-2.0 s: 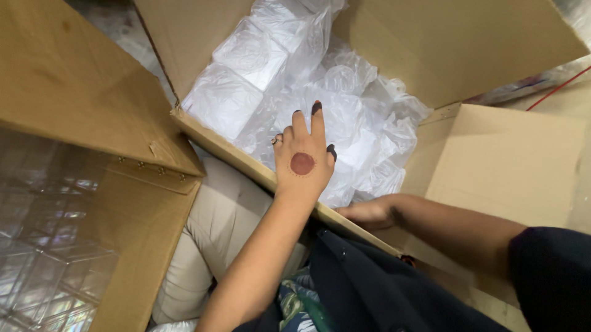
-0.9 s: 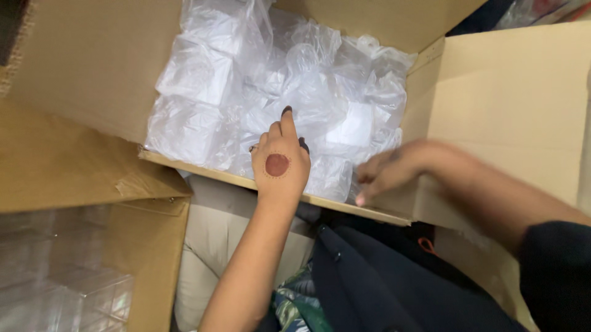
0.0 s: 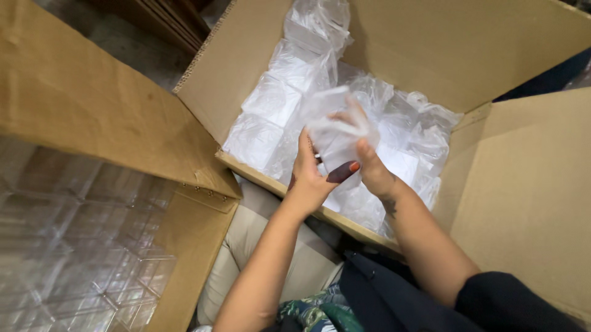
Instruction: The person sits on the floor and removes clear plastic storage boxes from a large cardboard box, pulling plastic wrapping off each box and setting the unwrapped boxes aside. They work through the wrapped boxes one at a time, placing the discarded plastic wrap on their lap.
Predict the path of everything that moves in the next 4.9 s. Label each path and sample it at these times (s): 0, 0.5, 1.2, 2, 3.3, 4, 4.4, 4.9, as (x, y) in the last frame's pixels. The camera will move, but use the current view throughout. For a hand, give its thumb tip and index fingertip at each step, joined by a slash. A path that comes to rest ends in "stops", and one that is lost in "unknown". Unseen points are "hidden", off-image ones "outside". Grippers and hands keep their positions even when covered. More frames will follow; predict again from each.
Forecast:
clear box wrapped in plastic: (336, 134) (319, 150) (310, 154) (315, 153) (416, 224) (403, 223) stops
left hand: (351, 167)/(320, 124) (299, 155)/(317, 132) (317, 166)/(299, 125) (335, 181)/(306, 131) (382, 203)/(353, 144) (381, 204)/(352, 162) (381, 203)/(351, 176) (373, 203)/(352, 181)
right hand: (362, 144)/(347, 101) (350, 145)/(348, 132) (319, 187)/(331, 133) (328, 192)/(333, 123) (422, 241)/(416, 213) (397, 230)/(407, 213) (408, 243)/(414, 236) (408, 248)/(406, 241)

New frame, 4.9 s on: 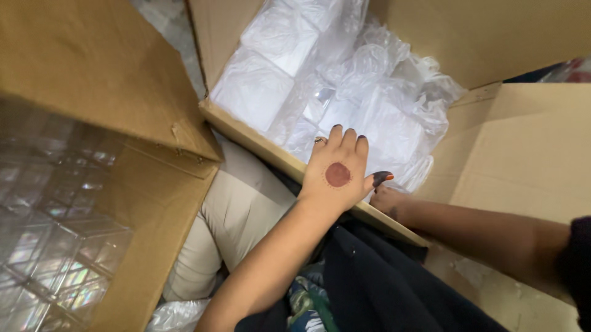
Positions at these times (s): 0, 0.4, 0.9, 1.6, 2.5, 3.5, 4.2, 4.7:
clear box wrapped in plastic: (380, 192) (387, 193) (415, 197) hidden hidden hidden hidden hidden
clear box wrapped in plastic: outside outside outside outside outside (309, 119) hidden hidden
left hand: (377, 180)/(357, 153) (362, 172)/(349, 172) (360, 172)/(347, 170) (359, 182)/(353, 167) (355, 189)/(335, 189) (338, 198)/(341, 183) outside outside
right hand: (379, 216)/(378, 208) (387, 204)/(387, 195) (414, 203)/(382, 165) (350, 193)/(339, 158) outside (294, 122)/(304, 89) outside/(176, 329) outside

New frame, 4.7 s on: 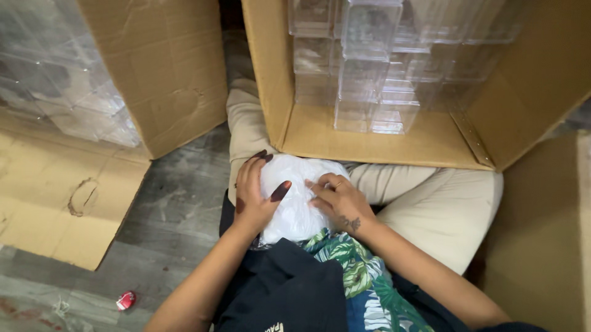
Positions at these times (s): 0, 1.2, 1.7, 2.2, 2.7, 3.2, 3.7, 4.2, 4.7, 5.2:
bunch of thin plastic bags: hidden (376, 179) (359, 186) (350, 189) (358, 201) (351, 195) (351, 199) (359, 211) (346, 218) (356, 177)
left hand: (290, 183)/(268, 159) (366, 154)/(372, 141) (367, 167)/(361, 152) (350, 156)/(354, 155) (354, 163)/(362, 166) (361, 174)/(368, 175) (359, 175)/(362, 182) (359, 168)/(362, 178) (365, 177)/(367, 179) (358, 165)/(355, 160)
right hand: (315, 205)/(309, 192) (375, 180)/(369, 183) (395, 169)/(374, 164) (354, 189)/(356, 188) (360, 179)/(363, 186) (345, 196)/(351, 198) (349, 188)/(353, 192) (361, 181)/(360, 189) (363, 183)/(363, 184) (355, 184)/(354, 167)

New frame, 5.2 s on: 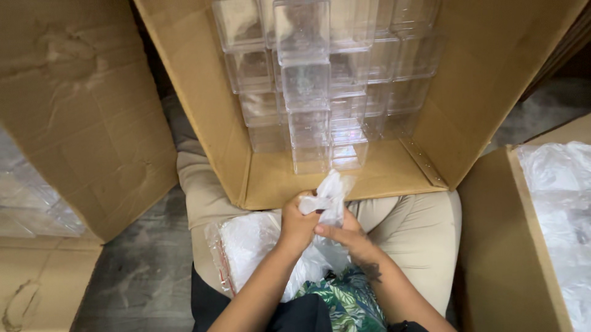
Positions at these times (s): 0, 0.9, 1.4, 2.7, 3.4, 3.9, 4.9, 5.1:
bunch of thin plastic bags: (325, 217) (313, 228) (318, 233) (321, 232) (338, 202) (343, 211) (332, 220) (335, 227)
clear plastic storage box: (348, 132) (348, 132) (348, 132) (348, 132) (345, 157) (345, 178) (374, 236) (584, 222)
left hand: (325, 205)/(321, 200) (311, 199)/(310, 186) (320, 201)/(318, 183) (304, 187)/(317, 192) (327, 162)/(324, 168) (326, 173)/(326, 160) (344, 186)/(342, 183) (339, 178)/(339, 182)
right hand: (326, 225)/(322, 206) (323, 243)/(314, 228) (336, 207)/(338, 203) (351, 191)/(343, 199) (365, 157)/(361, 133) (363, 161)/(356, 155) (386, 233)/(387, 205) outside

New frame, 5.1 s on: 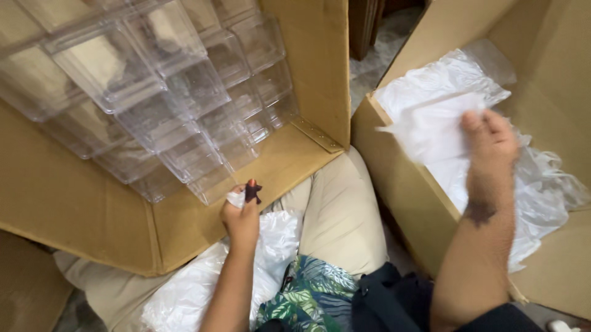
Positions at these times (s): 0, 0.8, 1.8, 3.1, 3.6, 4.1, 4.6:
bunch of thin plastic bags: (272, 231) (270, 228) (283, 236) (273, 225) stops
left hand: (253, 184)/(256, 188) (249, 187)/(238, 177) (263, 197)/(257, 188) (252, 186)/(253, 189) (257, 191)/(249, 184) (252, 183)/(254, 194) (257, 193)/(251, 179)
right hand: (464, 120)/(461, 118) (252, 204)/(251, 171) (274, 182)/(273, 178) (271, 183)/(272, 192) (269, 186)/(264, 178) (271, 180)/(274, 194) (266, 186)/(264, 180)

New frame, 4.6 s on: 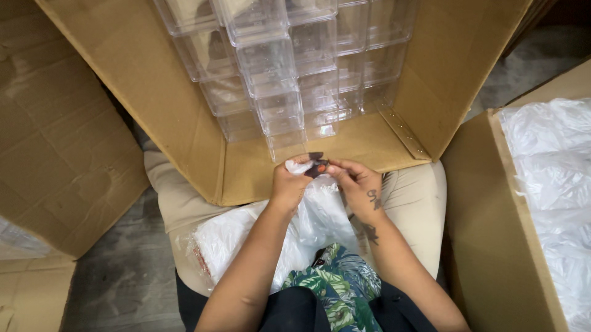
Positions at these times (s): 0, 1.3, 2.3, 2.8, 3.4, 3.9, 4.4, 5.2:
bunch of thin plastic bags: (321, 207) (321, 210) (282, 64) (321, 195) (287, 201) (200, 145) hidden hidden
clear plastic storage box: hidden hidden (268, 9) (338, 195) (503, 229) (559, 191) (552, 190) (586, 179)
left hand: (319, 171)/(319, 156) (319, 165)/(320, 169) (248, 34)/(222, 10) (315, 171)/(318, 161) (313, 197)/(316, 177) (313, 221)/(315, 196) (321, 240)/(322, 212) (345, 236)/(349, 200)
right hand: (331, 169)/(331, 162) (331, 170)/(330, 181) (314, 8)/outside (355, 176)/(344, 168) (574, 242)/(557, 195) (561, 169)/(580, 175) (549, 168)/(570, 153) (583, 174)/outside

